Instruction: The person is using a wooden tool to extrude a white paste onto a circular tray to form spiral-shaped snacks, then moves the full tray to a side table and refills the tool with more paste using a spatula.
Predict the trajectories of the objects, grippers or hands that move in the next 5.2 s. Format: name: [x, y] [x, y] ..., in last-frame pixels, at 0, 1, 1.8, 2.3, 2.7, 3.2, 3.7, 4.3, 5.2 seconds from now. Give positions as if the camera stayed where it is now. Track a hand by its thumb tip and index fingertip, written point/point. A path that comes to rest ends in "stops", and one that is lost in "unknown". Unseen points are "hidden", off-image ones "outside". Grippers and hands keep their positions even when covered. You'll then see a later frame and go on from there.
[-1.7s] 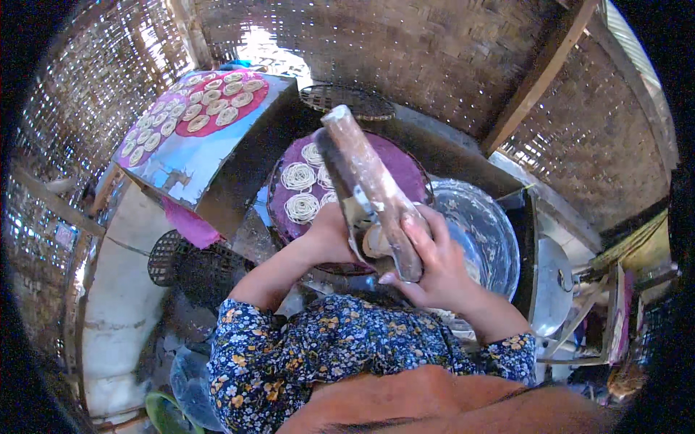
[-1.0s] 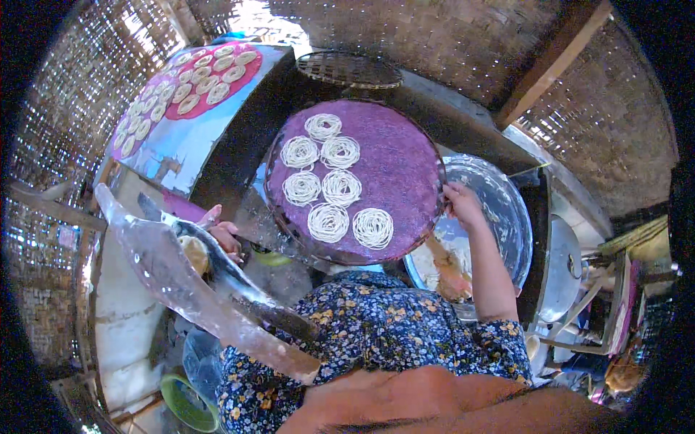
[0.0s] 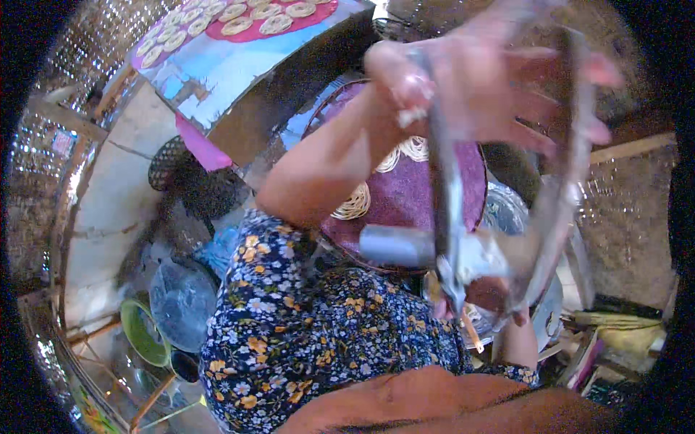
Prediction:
wooden press lever with metal barrel: [448, 212] [453, 172] [446, 172] [450, 203] [444, 187] [460, 185] [428, 212] [419, 200] [423, 239]
wooden press lever with plunger: [559, 201] [499, 161] [489, 168] [485, 192] [472, 183] [499, 181] [471, 200] [455, 185] [452, 235]
left hand: [427, 105]/[565, 22] [389, 6]/[433, 23] outside [422, 57]/[471, 88] [438, 176]/[436, 181] [404, 80]/[435, 82] [366, 45]/[443, 41] [315, 30]/[409, 8] [344, 67]/[438, 62]
right hand: [505, 321]/[458, 269] [522, 286]/[505, 224] [508, 292]/[499, 234] [497, 315]/[490, 267] [485, 299]/[482, 256] [492, 301]/[483, 249] [492, 276]/[462, 256] [480, 290]/[470, 254] [476, 319]/[469, 280]

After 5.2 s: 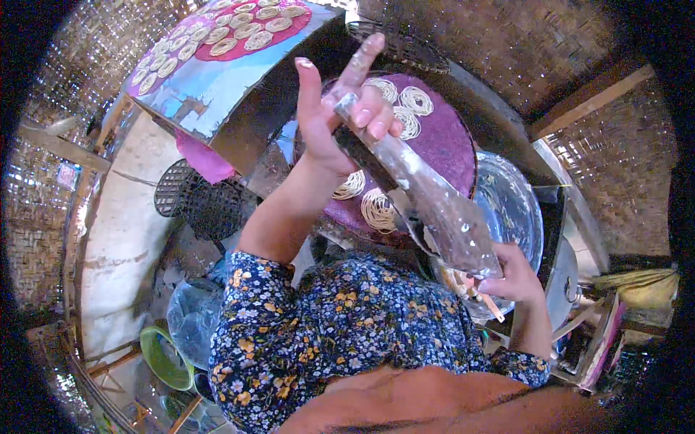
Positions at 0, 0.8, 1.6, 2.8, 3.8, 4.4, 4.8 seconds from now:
round woven tray with purple liner: [389, 154] [389, 154] [389, 154] [389, 154] [389, 154] [374, 151] [385, 154]
wooden press lever with metal barrel: [404, 208] [440, 176] [431, 181] [438, 193] [467, 166] [232, 199] [204, 209]
wooden press lever with plunger: [432, 201] [465, 168] [453, 172] [464, 190] [486, 153] [208, 199] [180, 218]
left hand: [301, 62]/[385, 41] [386, 203]/[392, 176] [376, 50]/[423, 50] [366, 40]/[433, 43] [411, 173]/[421, 134] [257, 166]/[256, 144] [223, 196]/[216, 161]
right hand: [479, 291]/[468, 254] [489, 267]/[476, 232] [480, 225]/[464, 233] [493, 254]/[491, 229] [500, 229]/[490, 218] [460, 171]/[457, 169] [429, 219]/[422, 218]

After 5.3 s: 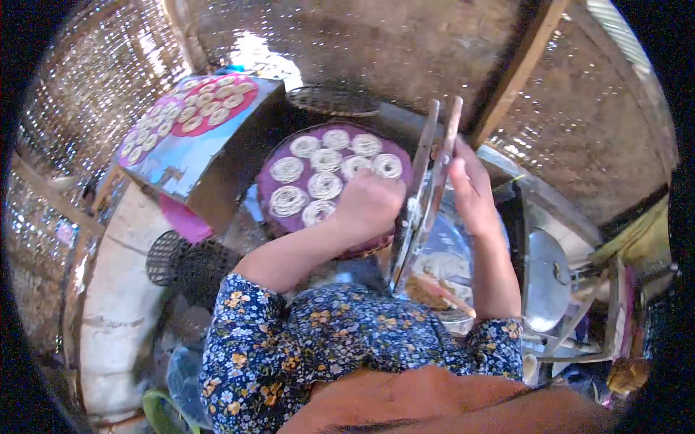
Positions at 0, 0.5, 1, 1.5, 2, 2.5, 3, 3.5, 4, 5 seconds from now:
wooden press lever with metal barrel: [413, 201] [430, 235] [398, 200] [264, 166] [246, 178] [267, 181] [390, 210] [406, 195] [424, 223] [402, 197]
wooden press lever with plunger: [434, 190] [499, 266] [489, 223] [389, 203] [360, 219] [323, 230] [347, 246] [369, 253] [389, 259] hidden
narrow spatula with brown handle: [458, 280] [458, 280] [458, 280] [467, 289] [456, 287] [474, 265] [491, 211] [504, 233] [506, 250] [499, 221]
left hand: [390, 201]/[385, 196] [416, 224]/[413, 220] [426, 207]/[435, 184] [270, 184]/[289, 150] [262, 195]/[265, 162] [338, 199]/[342, 154] [400, 211]/[407, 180] [418, 193]/[414, 172] [431, 216]/[425, 192] [409, 194]/[405, 174]
right hand: [438, 171]/[447, 142] [527, 250]/[555, 210] [536, 255]/[536, 239] [465, 290]/[471, 292] [455, 289]/[458, 288] [484, 279]/[478, 279] [505, 221]/[501, 206] [508, 239]/[513, 228] [498, 246]/[499, 238] [504, 224]/[514, 222]

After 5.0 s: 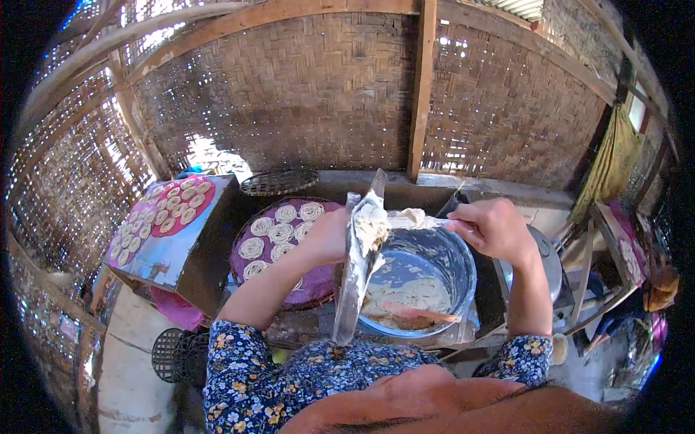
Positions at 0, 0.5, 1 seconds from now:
wooden press lever with metal barrel: [364, 244] [361, 234] [369, 191]
narrow spatula with brown handle: [437, 222] [417, 228] [442, 225]
left hand: [368, 239]/[360, 223] [373, 230]/[371, 216] [387, 198]/[388, 179]
right hand: [454, 226]/[464, 221] [445, 237]/[443, 229] [461, 241]/[468, 235]

